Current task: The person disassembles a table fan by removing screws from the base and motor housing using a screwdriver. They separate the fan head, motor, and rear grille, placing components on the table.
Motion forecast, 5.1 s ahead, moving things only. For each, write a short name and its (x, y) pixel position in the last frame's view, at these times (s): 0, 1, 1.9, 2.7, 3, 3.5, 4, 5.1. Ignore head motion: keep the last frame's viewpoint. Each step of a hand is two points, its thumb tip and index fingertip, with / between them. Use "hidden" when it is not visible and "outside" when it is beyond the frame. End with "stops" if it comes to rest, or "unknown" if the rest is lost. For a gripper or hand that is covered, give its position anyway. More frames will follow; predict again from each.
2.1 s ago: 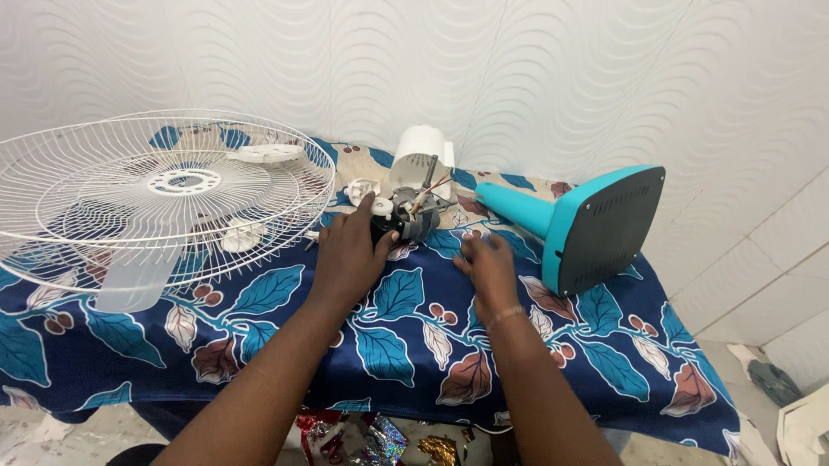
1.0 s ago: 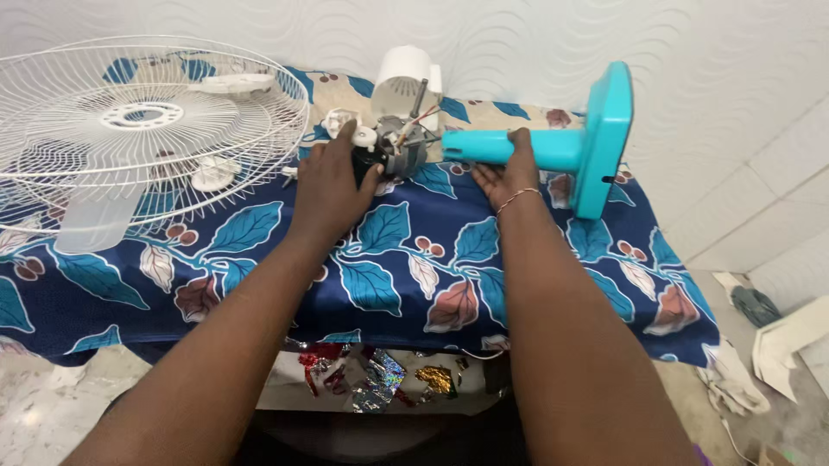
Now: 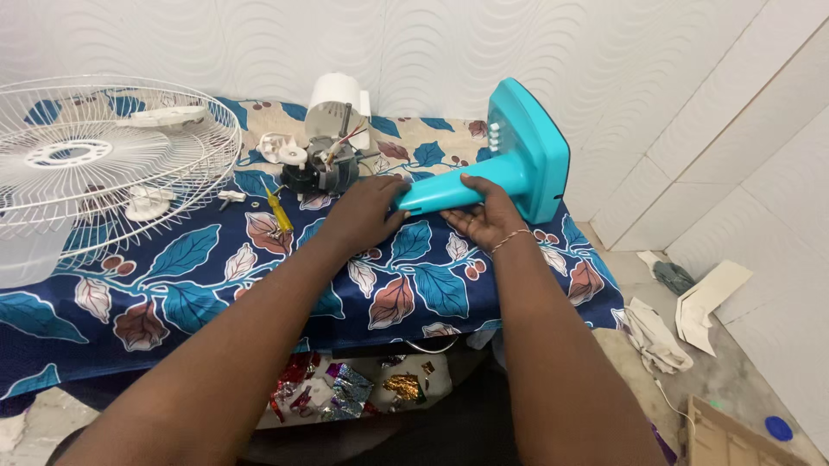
left hand: (408, 213)/(408, 182) (244, 213)/(258, 187) (227, 227)/(239, 212) (245, 220)/(247, 204) (318, 196)/(287, 152) (324, 198)/(296, 140) (297, 156)/(287, 145) (125, 210)/(103, 175)
right hand: (466, 178)/(459, 185) (329, 238)/(353, 261) (315, 216)/(326, 237) (312, 212)/(324, 236) (326, 203)/(331, 227) (341, 199)/(340, 224) (351, 187)/(346, 212) (342, 194)/(341, 218)

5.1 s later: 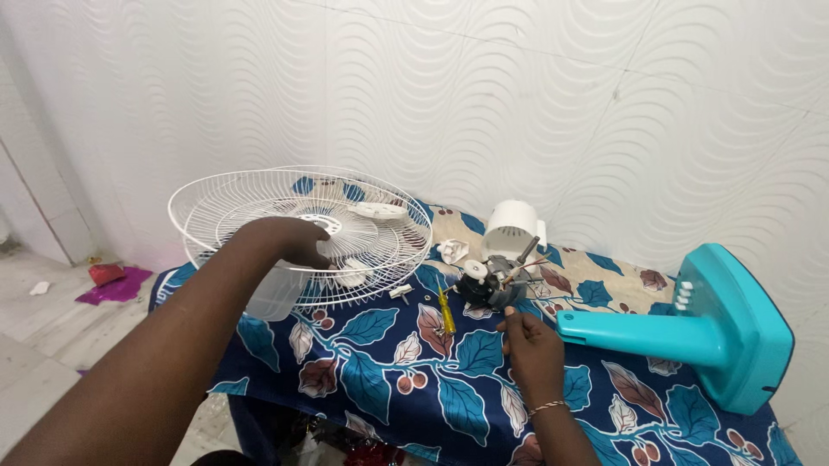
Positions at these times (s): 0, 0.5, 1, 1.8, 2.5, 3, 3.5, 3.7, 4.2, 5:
grey metal fan motor: (492, 281) (492, 281) (492, 281) (492, 281) (492, 281) (507, 292) (516, 280) (512, 280) (518, 288) (525, 287)
round white vented motor cover: (378, 210) (378, 210) (398, 211) (496, 191) (603, 224) (617, 253) (602, 271) (596, 271) (592, 274) (625, 256)
left hand: (331, 270)/(325, 237) (398, 245)/(380, 228) (400, 250)/(385, 223) (478, 148)/(468, 137) (547, 186)/(539, 182) (544, 275)/(532, 264) (519, 263)/(514, 243) (518, 264)/(500, 247) (530, 265)/(520, 233) (553, 256)/(548, 241)
right hand: (507, 311)/(497, 332) (491, 322)/(500, 335) (486, 323)/(495, 342) (488, 300)/(499, 311) (606, 201)/(597, 197) (608, 230)/(629, 219) (591, 244)/(606, 232) (585, 249)/(598, 236) (586, 247)/(595, 235) (610, 242)/(626, 227)

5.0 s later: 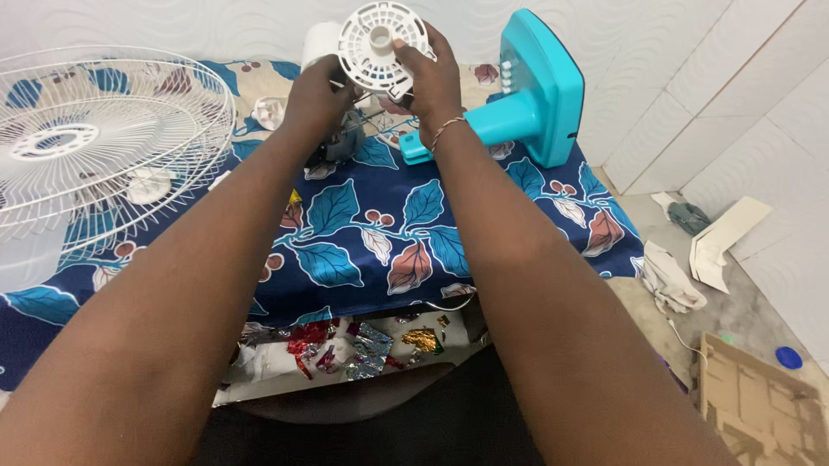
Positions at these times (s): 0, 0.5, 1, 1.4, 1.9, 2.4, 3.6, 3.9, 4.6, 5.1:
grey metal fan motor: (342, 135) (343, 136) (342, 141) (342, 133) (332, 139) (332, 133) (322, 146) (330, 143) (367, 169) (355, 149)
round white vented motor cover: (383, 47) (385, 58) (375, 58) (369, 67) (391, 62) (391, 70) (382, 76) (392, 78) (412, 77) (425, 67)
left hand: (360, 89)/(350, 73) (347, 84)/(346, 75) (348, 96)/(339, 87) (360, 138)/(336, 100) (354, 128)/(341, 106) (359, 160)/(344, 114) (326, 200)/(309, 133) (352, 152)/(311, 141) (362, 204)/(354, 132) (377, 190)/(339, 115)
right hand: (397, 47)/(414, 25) (403, 56)/(411, 35) (401, 57)/(407, 35) (389, 68)/(387, 55) (416, 71)/(406, 53) (414, 74)/(402, 60) (406, 79)/(393, 64) (414, 81)/(401, 65) (437, 80)/(427, 63) (448, 74)/(437, 55)

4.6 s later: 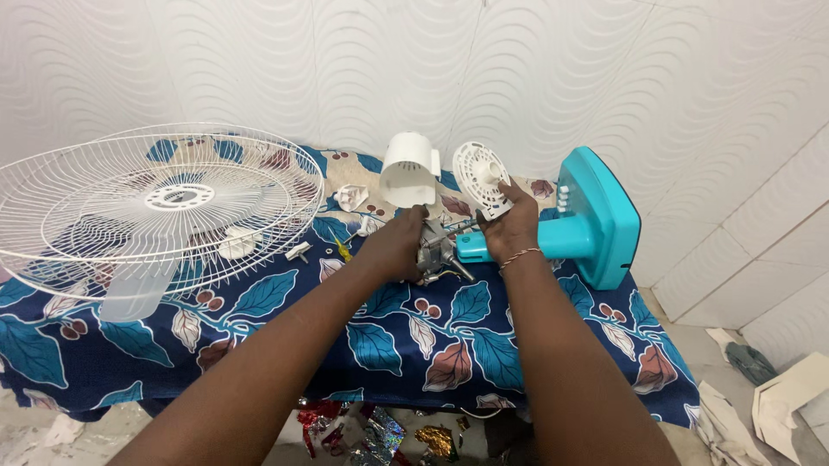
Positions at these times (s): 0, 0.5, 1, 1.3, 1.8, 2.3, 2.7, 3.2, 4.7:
grey metal fan motor: (431, 252) (430, 239) (429, 228) (419, 227) (410, 239) (405, 239) (402, 237) (401, 230) (396, 239)
round white vented motor cover: (482, 179) (496, 174) (461, 139) (437, 140) (423, 138) (409, 140) (393, 146) (403, 150) (417, 210)
left hand: (418, 280)/(423, 216) (435, 272)/(418, 205) (429, 269)/(413, 200) (425, 261)/(402, 199) (425, 228)/(423, 195) (410, 218)/(411, 202) (404, 210)/(411, 199) (402, 206)/(406, 192) (408, 263)/(400, 203)
right hand: (504, 185)/(496, 169) (516, 184)/(508, 166) (485, 144)/(474, 128) (466, 144)/(453, 120) (453, 146)/(442, 122) (441, 146)/(433, 125) (425, 147)/(424, 129) (434, 153)/(429, 133) (440, 205)/(437, 186)

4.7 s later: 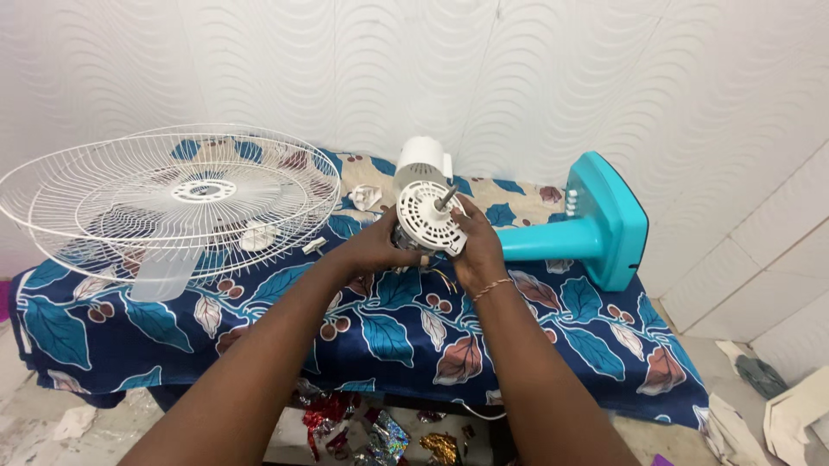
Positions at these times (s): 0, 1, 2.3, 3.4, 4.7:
grey metal fan motor: (412, 241) (421, 238) (409, 247) (430, 271) (406, 248)
round white vented motor cover: (431, 215) (432, 200) (482, 255) (515, 254) (515, 249)
left hand: (423, 263)/(416, 208) (397, 226)/(393, 216) (378, 231)/(384, 223) (420, 253)/(434, 232) (404, 275)/(381, 243)
right hand: (454, 210)/(451, 194) (457, 177)/(452, 172) (503, 249)/(494, 234) (528, 256)/(521, 249) (528, 254)/(521, 248)

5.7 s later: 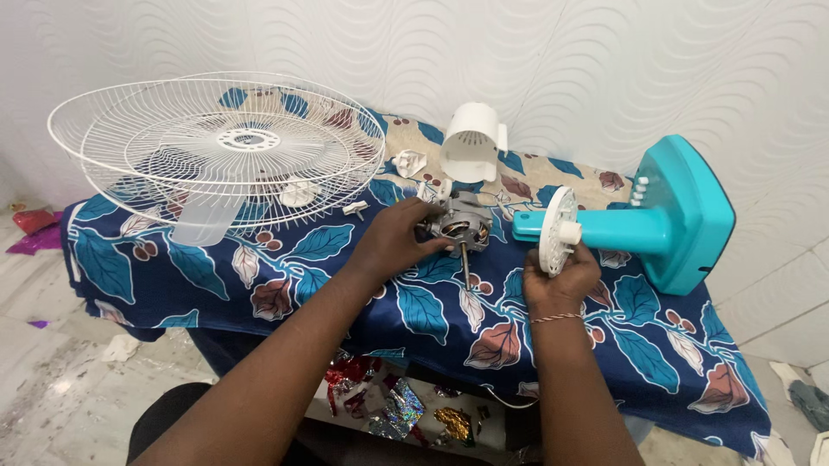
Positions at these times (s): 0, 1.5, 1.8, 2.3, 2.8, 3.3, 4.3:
grey metal fan motor: (461, 223) (474, 205) (473, 181) (463, 179) (465, 188) (471, 193) (464, 212)
round white vented motor cover: (560, 230) (546, 232) (543, 232) (537, 231) (527, 235) (535, 219) (487, 180)
left hand: (449, 246)/(444, 211) (476, 224)/(467, 186) (476, 180)/(456, 171) (477, 189)/(445, 168) (479, 184)/(441, 181) (481, 195)/(451, 177) (465, 201)/(458, 178)
right hand: (576, 234)/(566, 223) (570, 227)/(557, 209) (570, 228)/(556, 209) (563, 226)/(551, 209) (556, 227)/(544, 212) (572, 215)/(555, 199) (507, 161)/(501, 156)

